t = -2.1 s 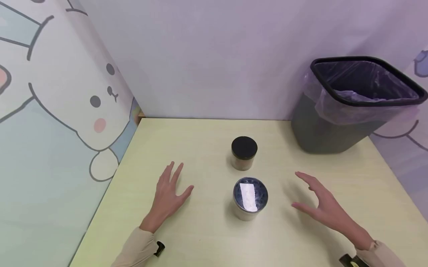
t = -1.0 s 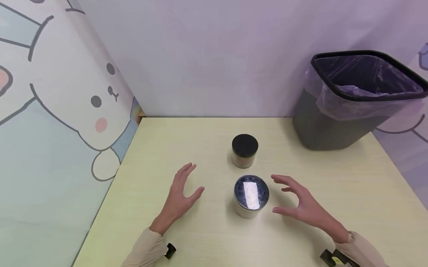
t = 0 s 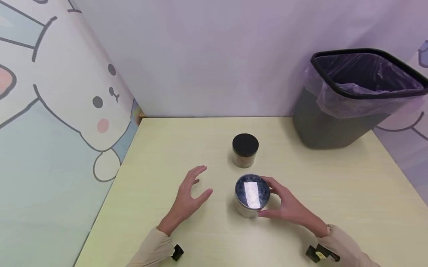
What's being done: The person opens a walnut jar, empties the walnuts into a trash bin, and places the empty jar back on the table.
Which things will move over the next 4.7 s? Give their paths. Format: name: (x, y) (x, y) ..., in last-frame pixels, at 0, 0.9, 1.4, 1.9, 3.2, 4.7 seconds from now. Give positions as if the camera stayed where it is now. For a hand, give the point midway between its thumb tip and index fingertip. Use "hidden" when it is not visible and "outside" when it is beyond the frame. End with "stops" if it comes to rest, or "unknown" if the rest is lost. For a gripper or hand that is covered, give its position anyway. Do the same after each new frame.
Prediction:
black round jar lid: (252, 191) (248, 193) (246, 195) (241, 198) (231, 197) (235, 196)
left hand: (208, 181) (216, 183) (221, 188) (228, 194) (237, 200) (237, 207)
right hand: (258, 199) (250, 203) stops

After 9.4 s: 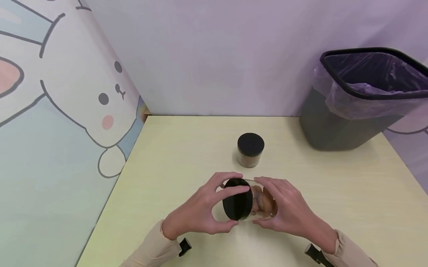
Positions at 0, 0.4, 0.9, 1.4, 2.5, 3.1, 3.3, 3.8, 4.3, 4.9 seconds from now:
clear jar of walnuts: (259, 201) (259, 203) (260, 203) (258, 202) (257, 200) (257, 199) (258, 198) (259, 196) (261, 195) (264, 191)
black round jar lid: (237, 199) (238, 202) (237, 203) (234, 202) (224, 197) (220, 192) (218, 190) (217, 186) stops
left hand: (243, 208) (243, 207) (242, 214) (240, 208) (230, 201) (227, 196) (225, 194) (224, 189) stops
right hand: (255, 205) (256, 206) (256, 207) (256, 207) (260, 205) (261, 204) (262, 202) (264, 201) (267, 200) (270, 196)

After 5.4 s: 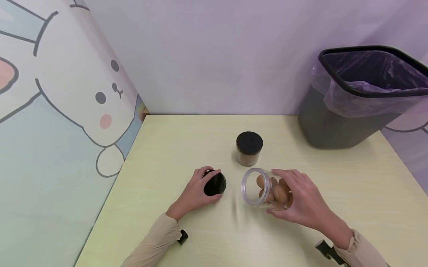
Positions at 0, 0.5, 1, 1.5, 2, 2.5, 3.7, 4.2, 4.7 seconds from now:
clear jar of walnuts: (266, 189) (270, 189) (279, 186) (292, 180) (307, 178) (320, 171) (353, 158) (367, 151) (386, 140)
left hand: (221, 185) (221, 185) (220, 178) (224, 165) (231, 154) (245, 144) (279, 122) (291, 112) (309, 103)
right hand: (273, 194) (277, 195) (286, 192) (299, 187) (315, 184) (330, 180) (362, 169) (375, 164) (394, 154)

